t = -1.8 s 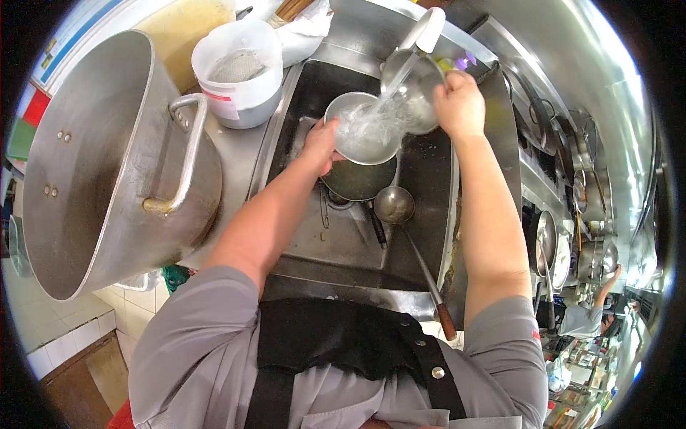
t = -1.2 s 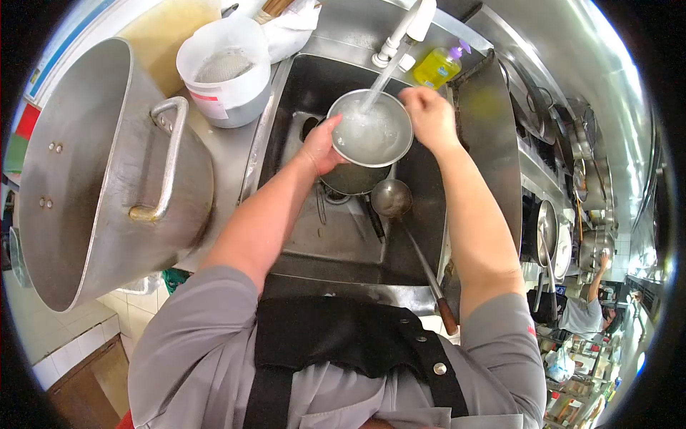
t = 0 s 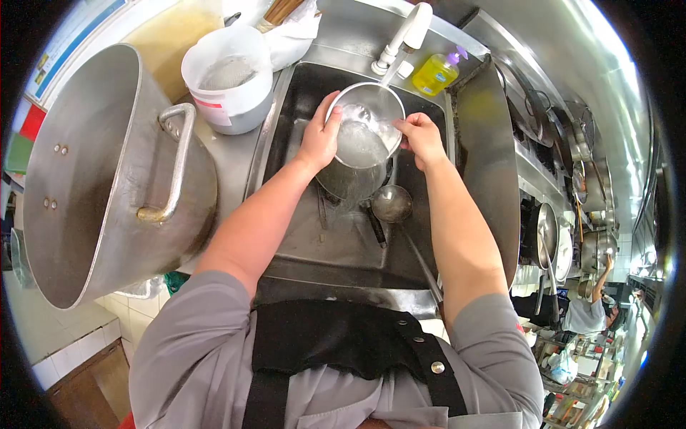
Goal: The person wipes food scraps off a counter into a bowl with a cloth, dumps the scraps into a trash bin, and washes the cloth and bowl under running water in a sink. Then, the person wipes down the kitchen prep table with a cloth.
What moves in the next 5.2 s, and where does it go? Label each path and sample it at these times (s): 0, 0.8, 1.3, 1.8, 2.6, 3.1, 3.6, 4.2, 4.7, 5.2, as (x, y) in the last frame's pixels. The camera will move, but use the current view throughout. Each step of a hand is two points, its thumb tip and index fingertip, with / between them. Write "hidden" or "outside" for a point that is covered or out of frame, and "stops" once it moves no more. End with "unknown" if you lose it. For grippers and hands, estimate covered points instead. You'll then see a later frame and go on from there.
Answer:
small steel bowl: (366, 124) (363, 126) (371, 145) hidden hidden hidden hidden (498, 390) (483, 397) (504, 402)
small steel bowl: hidden (410, 114) (401, 120) (425, 201) (408, 262) (439, 277) (513, 365) (506, 408) hidden hidden
left hand: (340, 106)/(338, 92) (331, 114)/(341, 118) (350, 132)/(352, 138) (373, 145)/(369, 122) (415, 92)/(419, 73) (436, 103)/(428, 89) (422, 266)/(432, 249) (500, 407)/(507, 392) (485, 378)/(485, 368) (514, 390)/(508, 389)
right hand: (394, 122)/(404, 124) (422, 104)/(432, 118) (398, 142)/(419, 138) (448, 234)/(467, 201) (421, 291)/(445, 258) (435, 302)/(469, 273) (505, 365)/(543, 360) (489, 416)/(503, 415) (477, 419)/(475, 415) (502, 421)/(501, 418)

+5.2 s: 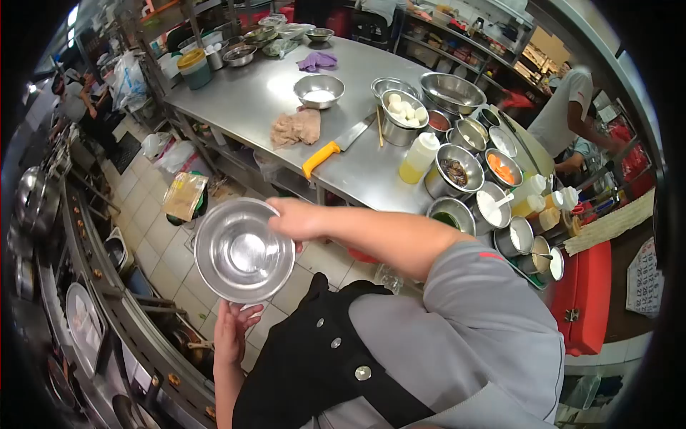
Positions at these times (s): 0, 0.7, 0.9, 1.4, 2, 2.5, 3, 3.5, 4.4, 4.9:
small steel bowl: (244, 250) (369, 54) (364, 57) (357, 65) (357, 65) hidden hidden hidden hidden hidden
shallow steel bowl: (391, 88) (391, 88) (391, 88) (395, 87) (380, 49) (358, 66) stops
wooden chopsticks: (379, 125) (379, 125) (379, 125) (379, 125) (379, 125) (379, 125) (369, 120) (514, 62) hidden hidden
left hand: (229, 312)/(232, 289) (217, 318)/(217, 325) (213, 306)/(214, 313) (190, 257)/(190, 264) (188, 261)/(188, 267) (186, 259)/(186, 266) (194, 229)/(193, 234) (216, 228)/(213, 235) (241, 228)/(236, 232) unknown
right hand: (272, 221)/(264, 211) (387, 53)/(387, 57) (382, 58)/(381, 62) (376, 104)/(382, 100) (374, 54)/(378, 55) (350, 104)/(357, 106) (368, 141)/(374, 144) (525, 64)/(529, 65) (569, 105)/(570, 109) (322, 161)/(322, 158)

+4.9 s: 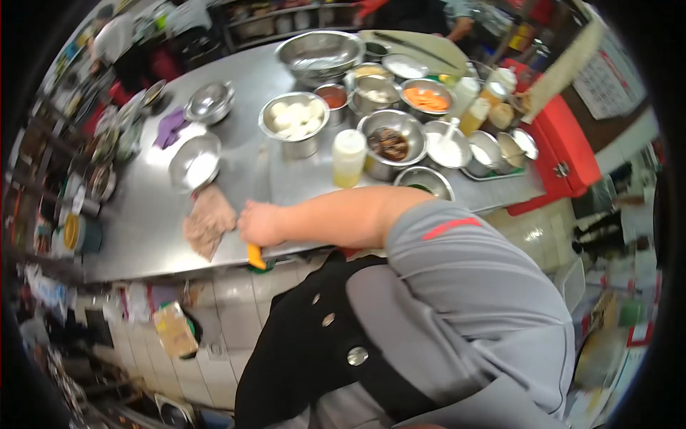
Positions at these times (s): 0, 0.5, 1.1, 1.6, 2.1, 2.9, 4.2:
steel bowl with white contents: (195, 162) (195, 162) (195, 162) (195, 162) (195, 162) (221, 147) (100, 228)
yellow-handled knife: (259, 209) outside (457, 53) (440, 67) hidden hidden hidden
right hand: (260, 239)/(257, 235) outside (453, 21)/(465, 18) (440, 65)/(442, 64) (431, 39)/(439, 43) (518, 174)/(519, 165) (359, 286)/(357, 274)

